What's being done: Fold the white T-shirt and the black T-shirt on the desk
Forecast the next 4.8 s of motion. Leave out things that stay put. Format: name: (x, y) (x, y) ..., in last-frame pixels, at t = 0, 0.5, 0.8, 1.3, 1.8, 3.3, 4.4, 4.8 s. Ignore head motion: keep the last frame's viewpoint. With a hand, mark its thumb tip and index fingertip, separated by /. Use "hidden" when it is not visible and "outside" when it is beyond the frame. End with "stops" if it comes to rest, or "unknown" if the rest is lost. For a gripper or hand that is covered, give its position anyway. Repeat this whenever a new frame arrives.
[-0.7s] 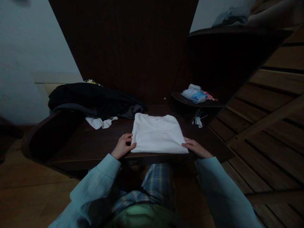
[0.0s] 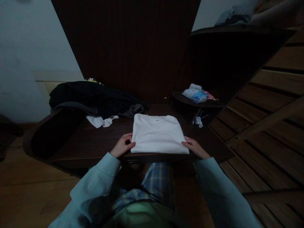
left hand: (135, 144)/(130, 145) (133, 142)/(134, 135) (146, 136)/(148, 129) (143, 132)/(145, 128) (138, 117)/(136, 117) (135, 115)/(135, 115) (151, 116)/(149, 115) (149, 117)/(147, 116)
right hand: (181, 143)/(179, 146) (180, 140)/(182, 135) (173, 120)/(173, 117) (171, 116)/(171, 117) (171, 119)/(171, 119) (176, 116)/(176, 117) (161, 118)/(161, 115) (169, 115)/(167, 113)

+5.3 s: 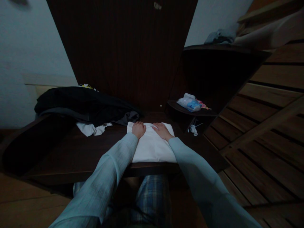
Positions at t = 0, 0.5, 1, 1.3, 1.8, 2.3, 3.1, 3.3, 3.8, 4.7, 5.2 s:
left hand: (145, 125)/(143, 126) (140, 124)/(138, 123) (143, 128)/(137, 125) (157, 148)/(150, 136) (153, 153)/(151, 141) (138, 156)/(134, 143) (128, 155)/(127, 160) (127, 154)/(126, 162) (128, 153)/(127, 153) (127, 148)/(126, 147) (127, 147)/(128, 145)
right hand: (153, 127)/(152, 125) (157, 124)/(158, 125) (159, 124)/(164, 123) (158, 124)/(163, 123) (148, 150)/(148, 140) (172, 153)/(171, 144) (179, 154)/(181, 157) (178, 154)/(180, 158) (179, 154)/(179, 155) (178, 148)/(178, 143) (177, 147)/(174, 145)

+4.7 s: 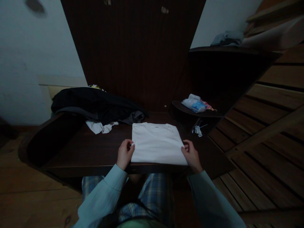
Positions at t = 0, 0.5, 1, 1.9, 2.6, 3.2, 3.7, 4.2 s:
white T-shirt: (158, 144) (158, 145) (165, 145) (171, 144) (169, 129) (165, 124) stops
left hand: (133, 146)/(132, 144) (133, 145)/(134, 143) (134, 145)/(135, 141) (135, 146)/(137, 146) (135, 147)/(137, 147) (138, 148)/(140, 148) (122, 125)/(125, 120) (123, 111)/(124, 106)
right hand: (183, 148)/(182, 143) (181, 147)/(179, 145) (189, 147)/(188, 146) (158, 167)/(155, 152) (151, 129)/(156, 124) (147, 121)/(152, 119) (151, 122)/(147, 121) (149, 125)/(144, 123)

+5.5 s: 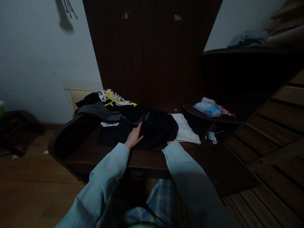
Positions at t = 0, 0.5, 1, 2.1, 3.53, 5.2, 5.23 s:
black T-shirt: (148, 131) (150, 134) (140, 142) (141, 138) (144, 141) (144, 144) (145, 144)
left hand: (143, 137)/(143, 124) (142, 141)/(145, 141) (157, 141)/(152, 133) (131, 125)/(135, 124) (124, 128)/(123, 124) (136, 130)/(140, 128) (138, 131)/(142, 129)

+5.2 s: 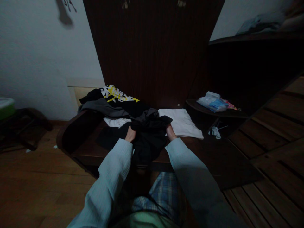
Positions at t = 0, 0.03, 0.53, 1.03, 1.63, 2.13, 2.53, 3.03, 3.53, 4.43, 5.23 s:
black T-shirt: (146, 138) (147, 138) (150, 147) (159, 155) (151, 138) (152, 139) (156, 133) (156, 135) (153, 141) (154, 156) (151, 151)
left hand: (138, 125)/(143, 123) (140, 126)/(144, 124) (144, 149)/(146, 142) (104, 140)/(105, 137) (128, 138)/(125, 142) (141, 129)/(142, 136) (137, 116)/(146, 118) (131, 133)/(133, 127) (126, 131)/(126, 122) (119, 142)/(117, 142) (128, 130)/(125, 119)
right hand: (162, 121)/(159, 122) (162, 121)/(159, 123) (175, 122)/(175, 126) unknown

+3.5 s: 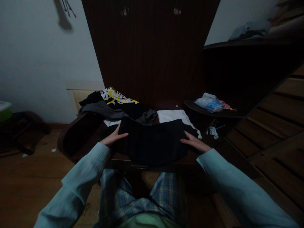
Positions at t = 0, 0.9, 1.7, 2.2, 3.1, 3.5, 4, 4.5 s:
black T-shirt: (153, 142) (154, 157) (151, 152) (152, 153) (152, 151) (150, 149) (150, 152) (151, 157)
left hand: (127, 133)/(126, 124) (120, 144)/(117, 144) (128, 132)/(125, 121) (122, 141)/(127, 140) (119, 124)/(118, 124) (122, 127)/(116, 117) (112, 135)/(107, 127) (106, 136)/(103, 131)
right hand: (180, 138)/(176, 130) (188, 149)/(188, 148) (172, 130)/(176, 120) (181, 139)/(180, 138) (178, 125)/(180, 124) (167, 128)/(169, 117) (154, 151)/(149, 142) (148, 146)/(145, 141)

